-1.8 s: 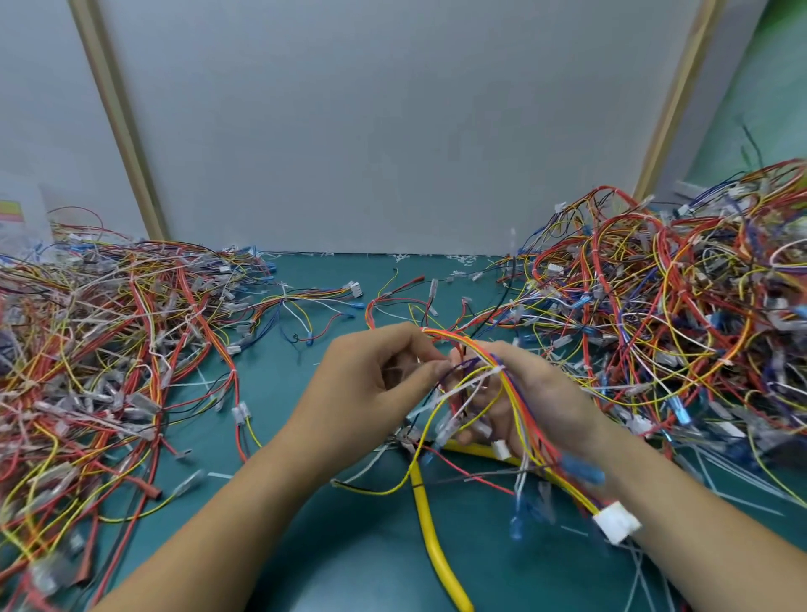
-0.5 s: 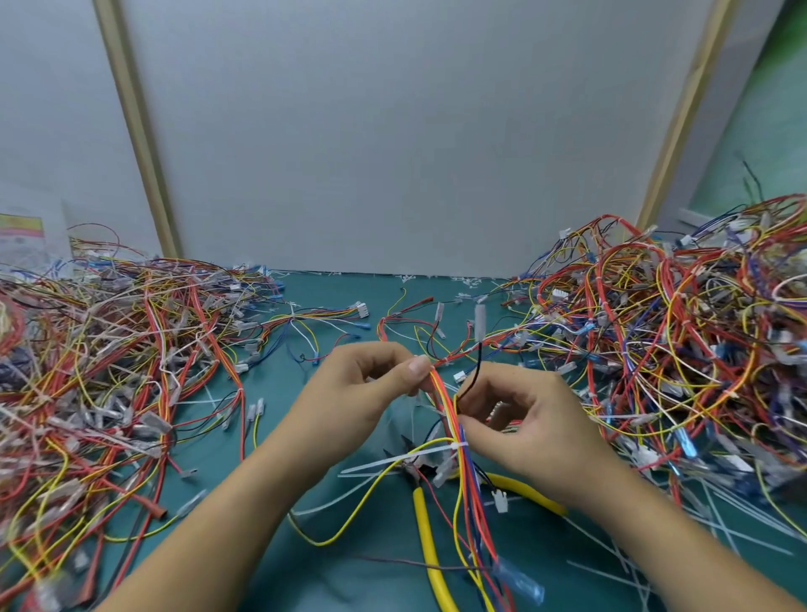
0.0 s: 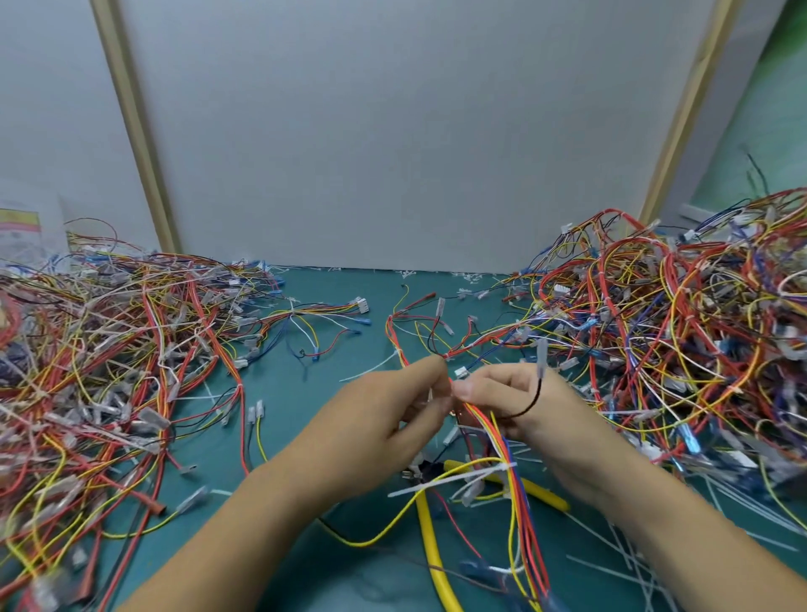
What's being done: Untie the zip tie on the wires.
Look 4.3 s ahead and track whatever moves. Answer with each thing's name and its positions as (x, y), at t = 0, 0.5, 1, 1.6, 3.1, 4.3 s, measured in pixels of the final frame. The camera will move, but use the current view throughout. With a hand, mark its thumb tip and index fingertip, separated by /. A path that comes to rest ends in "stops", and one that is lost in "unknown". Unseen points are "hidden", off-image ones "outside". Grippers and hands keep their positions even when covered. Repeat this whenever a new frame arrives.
multicolored wire harness with zip ties: (485, 423) (494, 426) (497, 420) (498, 405) (508, 431) (504, 432)
left hand: (453, 400)/(439, 415) (457, 417)/(427, 438) (449, 403)/(422, 423) (408, 343)/(418, 378) (467, 410)/(427, 430) (394, 355)/(395, 361)
right hand: (439, 393)/(453, 416) (464, 416)/(471, 437) (458, 401)/(483, 421) (475, 400)/(472, 407) (455, 416)/(449, 418) (465, 428)/(455, 411)

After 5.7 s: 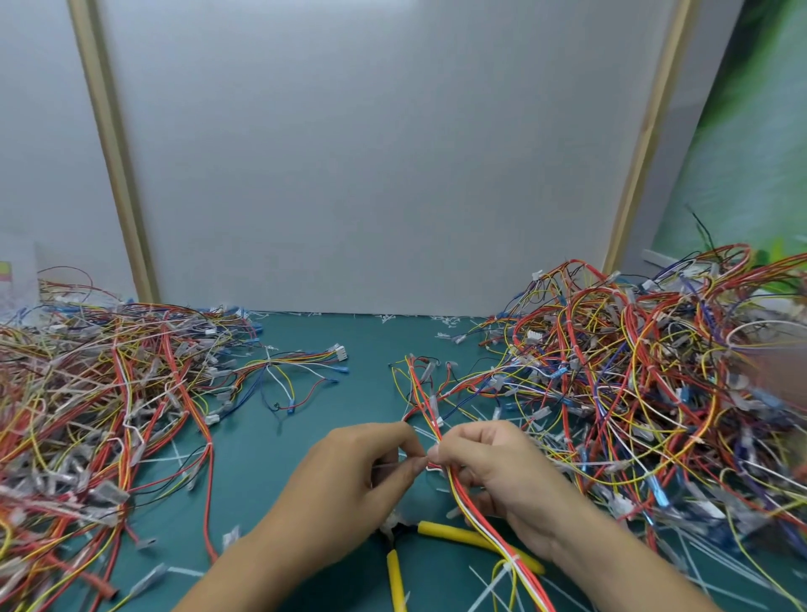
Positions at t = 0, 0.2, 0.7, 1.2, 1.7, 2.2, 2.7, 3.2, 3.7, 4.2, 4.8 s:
multicolored wire harness with zip ties: (460, 492) (460, 492) (449, 499) (447, 502) (459, 506) (410, 507) (416, 495) (390, 496) (388, 496) (425, 449) (379, 416)
left hand: (428, 459)/(417, 464) (426, 461)/(413, 469) (408, 468)/(383, 486) (406, 466)/(379, 482) (418, 448)/(390, 478) (392, 415)/(406, 426) (410, 438)/(427, 441) (406, 439)/(403, 448) (401, 423)/(391, 425) (356, 371)/(358, 389) (387, 422)/(382, 426)
right hand: (424, 457)/(433, 469) (424, 460)/(435, 470) (416, 469)/(438, 483) (413, 472)/(435, 486) (419, 470)/(439, 480) (394, 531)/(417, 533) (428, 420)/(427, 431) (421, 440)/(422, 462) (422, 430)/(415, 456) (404, 346)/(412, 365) (416, 358)/(407, 385)

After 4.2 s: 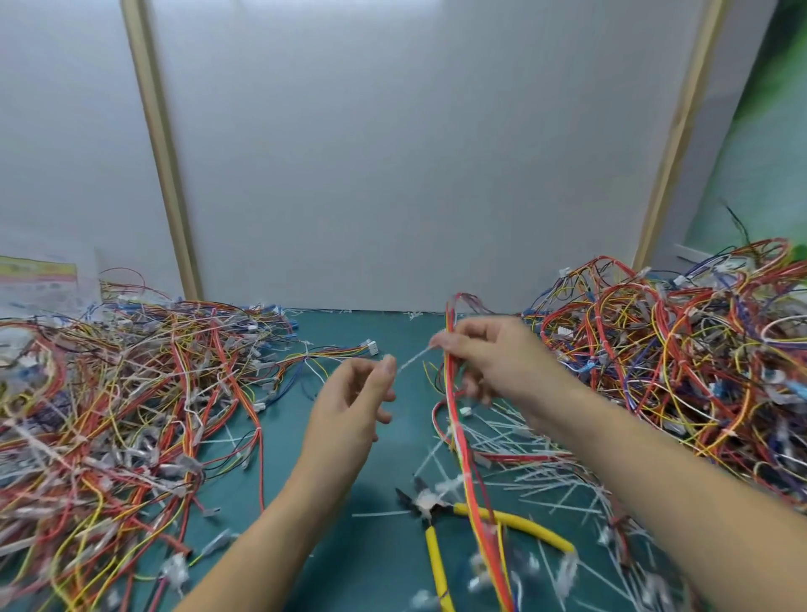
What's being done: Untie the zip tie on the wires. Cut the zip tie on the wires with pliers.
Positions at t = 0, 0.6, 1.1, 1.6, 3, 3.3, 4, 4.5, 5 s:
multicolored wire harness with zip ties: (459, 435) (416, 403) (455, 394) (422, 409) (402, 440) (421, 439) (409, 403) (382, 379) (407, 387)
yellow-handled cutting pliers: (449, 527) (449, 527) (449, 527) (449, 527) (449, 527) (449, 527) (449, 527) (483, 520) (473, 412)
left hand: (394, 361)/(394, 379) (423, 409)/(419, 412) (374, 350)/(354, 345) (433, 401)/(421, 444) (403, 378)/(429, 436) (426, 407)/(457, 428) (402, 395)/(408, 383) (372, 365)/(371, 345) (400, 380)/(399, 343)
right hand: (438, 339)/(444, 357) (448, 351)/(440, 376) (464, 410)/(470, 418) (448, 444)/(444, 443) (432, 436)/(416, 413) (431, 431)/(428, 432) (459, 462)/(462, 465) (483, 562)/(491, 524) (475, 412)/(464, 444)

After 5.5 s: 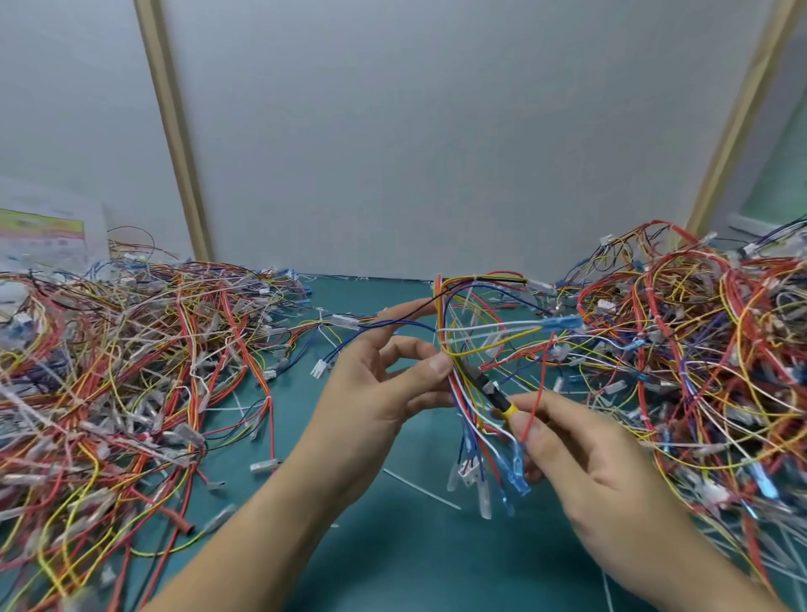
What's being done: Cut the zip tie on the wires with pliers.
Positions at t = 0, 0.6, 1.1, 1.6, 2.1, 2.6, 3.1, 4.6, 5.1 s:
multicolored wire harness with zip ties: (451, 363) (456, 365) (456, 364) (458, 367) (460, 369) (456, 386) (400, 354) (459, 408) (475, 416)
yellow-handled cutting pliers: (502, 404) (509, 401) (506, 402) (507, 408) (510, 413) (580, 381) (533, 414) (662, 346) (567, 369)
left hand: (449, 364)/(442, 309) (452, 370)/(446, 308) (455, 370)/(446, 308) (458, 371)/(448, 314) (459, 372)/(449, 317) (455, 395)/(451, 357) (392, 347)/(384, 323) (483, 406)/(479, 383) (496, 417)/(517, 395)
right hand: (517, 419)/(494, 410) (528, 428)/(500, 401) (520, 418)/(495, 412) (518, 417)/(491, 442) (523, 401)/(518, 457) (582, 381)/(542, 385) (513, 420)/(519, 430) (594, 358)/(608, 340) (518, 406)/(530, 381)

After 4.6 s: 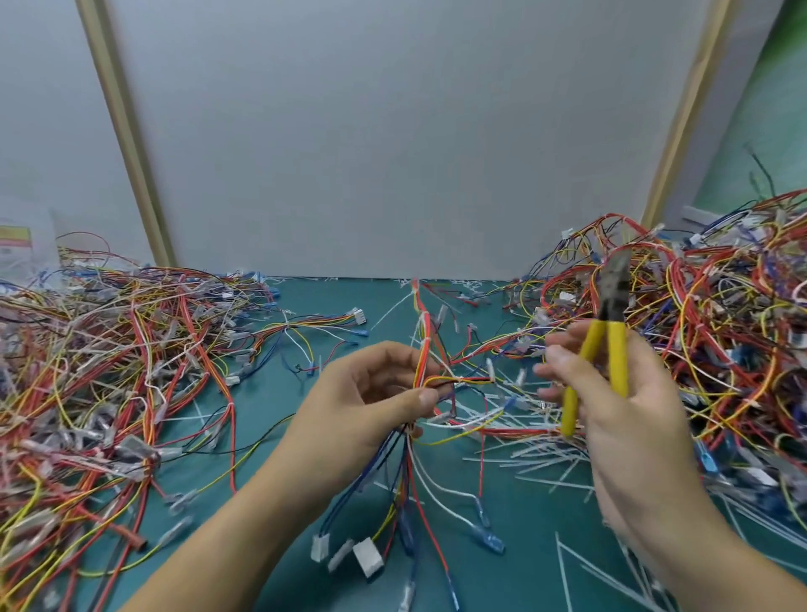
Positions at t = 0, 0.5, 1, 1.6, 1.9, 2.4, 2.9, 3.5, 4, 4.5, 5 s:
multicolored wire harness with zip ties: (419, 404) (435, 411) (440, 419) (435, 420) (433, 431) (438, 441) (434, 436) (420, 415) (424, 420) (427, 421) (431, 421)
yellow-handled cutting pliers: (605, 334) (516, 360) (531, 359) (509, 358) (518, 354) (526, 358) (536, 351) (485, 401) (485, 403) (485, 404) (508, 395)
left hand: (441, 400)/(438, 378) (454, 410)/(473, 388) (459, 428)/(455, 418) (428, 382)/(443, 394) (418, 353)/(421, 424) (463, 421)/(458, 423) (447, 403)/(454, 395) (408, 358)/(402, 342) (416, 361)/(412, 337) (419, 365)/(414, 341) (426, 366)/(417, 346)
right hand: (547, 349)/(559, 331) (477, 399)/(486, 374) (501, 386)/(497, 369) (495, 381)/(473, 371) (476, 408)/(479, 373) (473, 404)/(482, 375) (484, 397)/(492, 368) (470, 405)/(492, 443) (469, 407)/(499, 444) (473, 405)/(509, 440) (491, 379)/(487, 420)

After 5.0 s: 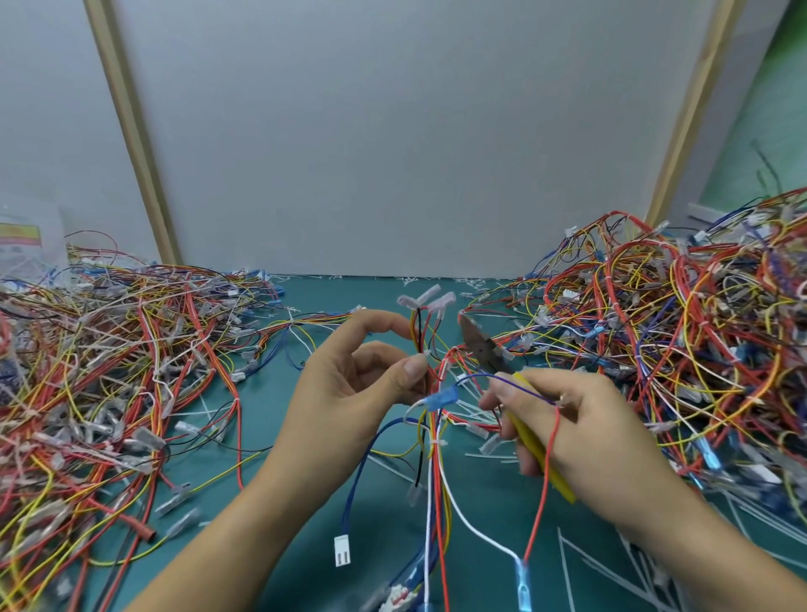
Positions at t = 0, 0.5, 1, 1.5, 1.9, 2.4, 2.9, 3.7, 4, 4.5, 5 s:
multicolored wire harness with zip ties: (434, 416) (452, 431) (454, 444) (448, 453) (449, 458) (459, 450) (453, 445) (430, 420) (433, 420) (438, 425) (439, 426)
yellow-handled cutting pliers: (511, 391) (521, 365) (512, 360) (511, 369) (510, 371) (522, 374) (530, 362) (512, 394) (488, 445) stops
left hand: (429, 361)/(420, 342) (462, 394)/(453, 427) (456, 424)/(464, 430) (460, 412)/(464, 431) (456, 418)/(442, 434) (468, 438)/(463, 422) (456, 420)/(462, 385) (424, 390)/(427, 361) (424, 382)/(428, 350) (431, 386)/(438, 353) (434, 386)/(438, 352)
right hand: (494, 375)/(490, 416) (490, 386)/(490, 386) (469, 389)/(480, 384) (472, 411)/(481, 395) (471, 415)/(484, 393) (482, 412)/(495, 393) (490, 386)/(498, 371) (514, 356)/(484, 404) (474, 409)/(472, 464) stops

